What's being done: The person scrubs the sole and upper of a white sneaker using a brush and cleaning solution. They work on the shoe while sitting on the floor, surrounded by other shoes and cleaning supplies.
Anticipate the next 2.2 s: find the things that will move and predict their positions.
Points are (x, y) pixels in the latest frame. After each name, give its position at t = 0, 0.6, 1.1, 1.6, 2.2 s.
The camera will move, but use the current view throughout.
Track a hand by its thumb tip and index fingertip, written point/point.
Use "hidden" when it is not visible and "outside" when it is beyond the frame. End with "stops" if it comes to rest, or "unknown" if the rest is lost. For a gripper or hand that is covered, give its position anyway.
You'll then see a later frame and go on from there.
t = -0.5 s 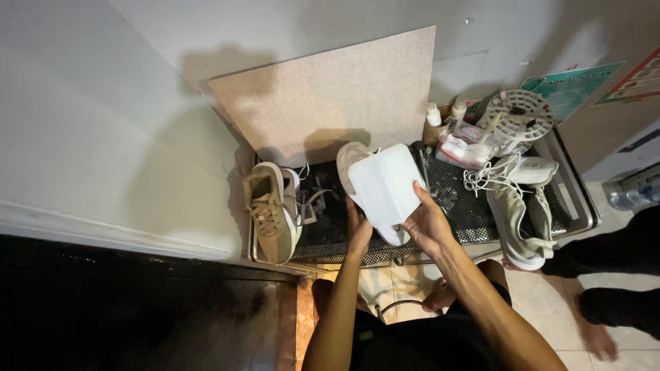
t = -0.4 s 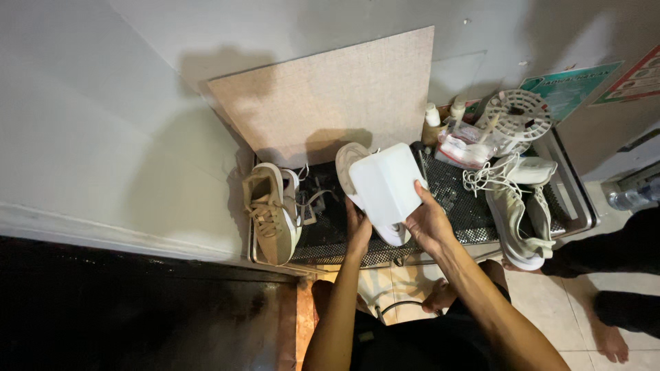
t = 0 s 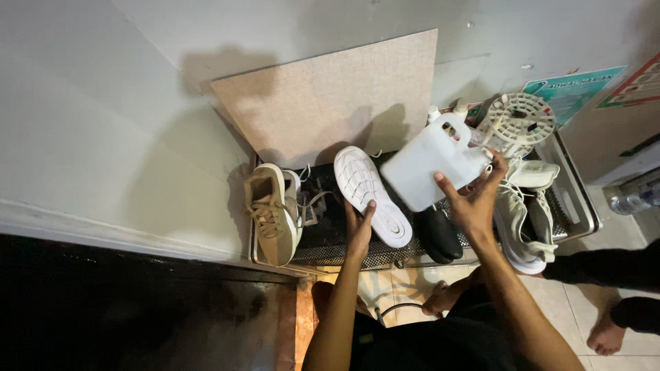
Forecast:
white plastic jug: (433, 165) (460, 172) (454, 178) stops
right hand: (438, 177)/(487, 153) (449, 186)/(476, 166) (467, 168)/(471, 168) (381, 195)/(379, 185) (375, 197)/(372, 191)

